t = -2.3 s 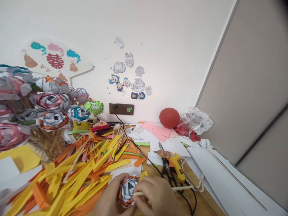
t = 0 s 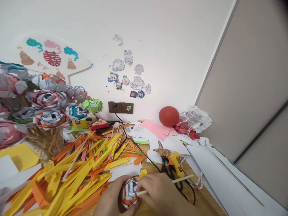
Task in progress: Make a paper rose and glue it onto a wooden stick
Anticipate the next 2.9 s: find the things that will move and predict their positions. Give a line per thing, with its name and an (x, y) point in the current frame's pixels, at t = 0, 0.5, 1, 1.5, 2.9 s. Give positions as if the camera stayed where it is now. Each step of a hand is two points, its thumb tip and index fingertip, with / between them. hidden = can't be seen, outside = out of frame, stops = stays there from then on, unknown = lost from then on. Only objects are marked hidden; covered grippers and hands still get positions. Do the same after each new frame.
white and orange paper rose: (130, 192) (130, 192) (128, 189) (124, 180) (127, 189)
wooden stick: (165, 185) (165, 185) (163, 185) (162, 186) (165, 192)
left hand: (134, 198)/(133, 179) (133, 198)/(132, 179) (133, 194)/(130, 178) (130, 182)/(125, 170) unknown
right hand: (138, 195)/(137, 193) (139, 194)/(138, 192) (136, 194)/(134, 190) (138, 191)/(129, 179) (139, 187)/(138, 186)

